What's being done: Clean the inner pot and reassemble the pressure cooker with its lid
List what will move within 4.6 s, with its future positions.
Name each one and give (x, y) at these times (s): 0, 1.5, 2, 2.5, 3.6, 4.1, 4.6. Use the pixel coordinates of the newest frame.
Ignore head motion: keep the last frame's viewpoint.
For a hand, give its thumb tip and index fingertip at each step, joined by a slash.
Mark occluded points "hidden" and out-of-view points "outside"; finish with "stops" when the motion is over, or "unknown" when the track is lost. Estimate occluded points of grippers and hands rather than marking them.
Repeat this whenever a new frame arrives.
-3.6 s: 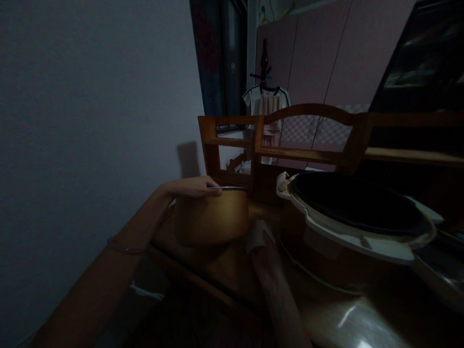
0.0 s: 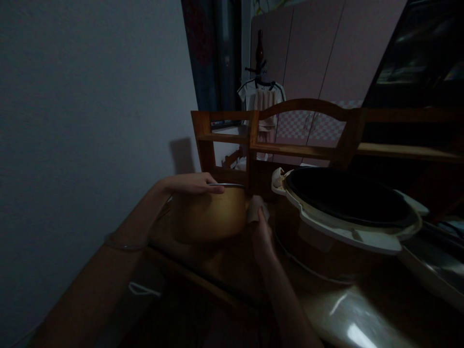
white paper tissue: (257, 210) (252, 231) (247, 217) (241, 202) (232, 203) (227, 204) (224, 205)
left hand: (224, 193)/(206, 196) (225, 193)/(209, 198) (227, 191)/(207, 196) (233, 186)/(217, 200) (239, 180)/(221, 196) stops
right hand: (258, 207)/(253, 207) (253, 226)/(250, 220) unknown

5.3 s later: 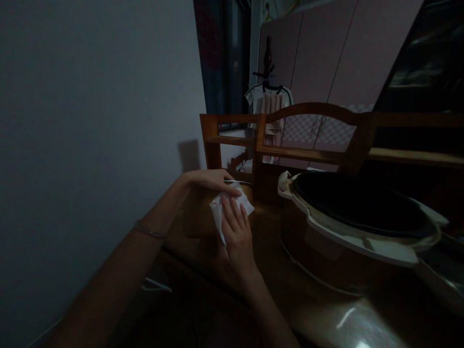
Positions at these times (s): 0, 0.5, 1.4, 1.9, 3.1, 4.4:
white paper tissue: (230, 210) (231, 210) (234, 216) (240, 223) (264, 243) (266, 243)
right hand: (225, 235)/(218, 206) (227, 233)/(220, 205) (234, 243)/(225, 215) (241, 252)/(234, 226) (273, 240)/(269, 234) (276, 244)/(268, 234)

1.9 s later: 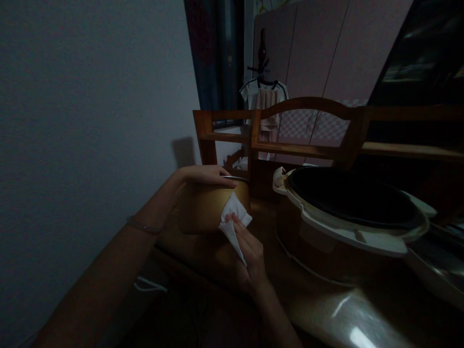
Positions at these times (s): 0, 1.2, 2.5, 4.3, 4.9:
white paper tissue: (234, 220) (260, 239) (262, 239) (259, 236) (249, 229)
right hand: (236, 249)/(228, 223) (269, 236)/(265, 230) (271, 239)/(263, 230) (266, 241)/(258, 234) (250, 229)/(242, 221)

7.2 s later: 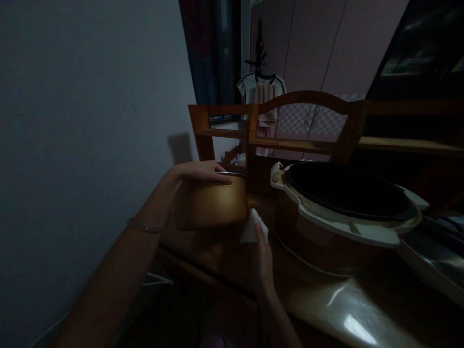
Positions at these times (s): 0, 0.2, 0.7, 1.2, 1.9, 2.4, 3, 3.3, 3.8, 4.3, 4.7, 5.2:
white paper tissue: (254, 227) (253, 228) (253, 229) (251, 226) (248, 228) (248, 232) (251, 233) (248, 233) (245, 238) (247, 241) (254, 232) (266, 233)
right hand: (258, 224)/(252, 219) (258, 225)/(250, 219) (258, 227)/(251, 221) (257, 219)/(251, 211) (254, 223)/(245, 218) (253, 231)/(247, 227) (258, 224)/(248, 220) (253, 229)/(244, 224) (251, 237)/(243, 227) (257, 246)/(250, 238) (267, 228)/(260, 221) (273, 233)/(268, 226)

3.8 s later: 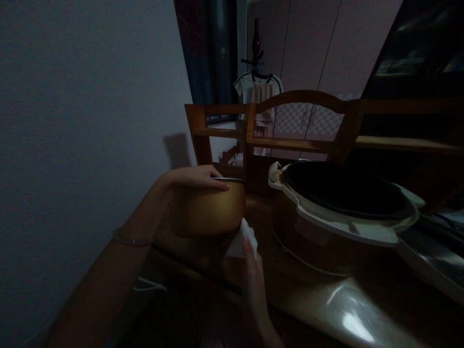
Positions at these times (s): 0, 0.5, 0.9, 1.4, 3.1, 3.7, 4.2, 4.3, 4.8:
white paper tissue: (243, 240) (245, 243) (252, 232) (265, 233) (239, 236) (237, 238) (235, 233) stops
right hand: (249, 238)/(241, 228) (255, 247)/(248, 238) (266, 229)/(258, 222) (272, 234)/(266, 227) (225, 244)/(239, 228) (222, 246)/(239, 228) (222, 246)/(238, 226) stops

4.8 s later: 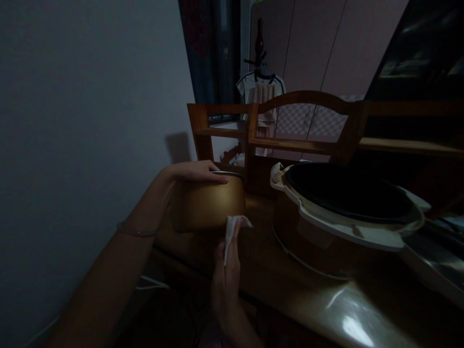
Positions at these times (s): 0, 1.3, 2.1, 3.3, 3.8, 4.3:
gold inner pot: (208, 202) (207, 201) (204, 210) (199, 235) (199, 234) hidden
white paper tissue: (234, 232) (209, 249) hidden (270, 256) stops
left hand: (229, 182)/(221, 189) (228, 183)/(219, 191) (222, 193)/(219, 196) (225, 254)/(232, 244) (210, 262)/(225, 247) unknown
right hand: (223, 245)/(238, 224) (207, 278)/(201, 244) unknown

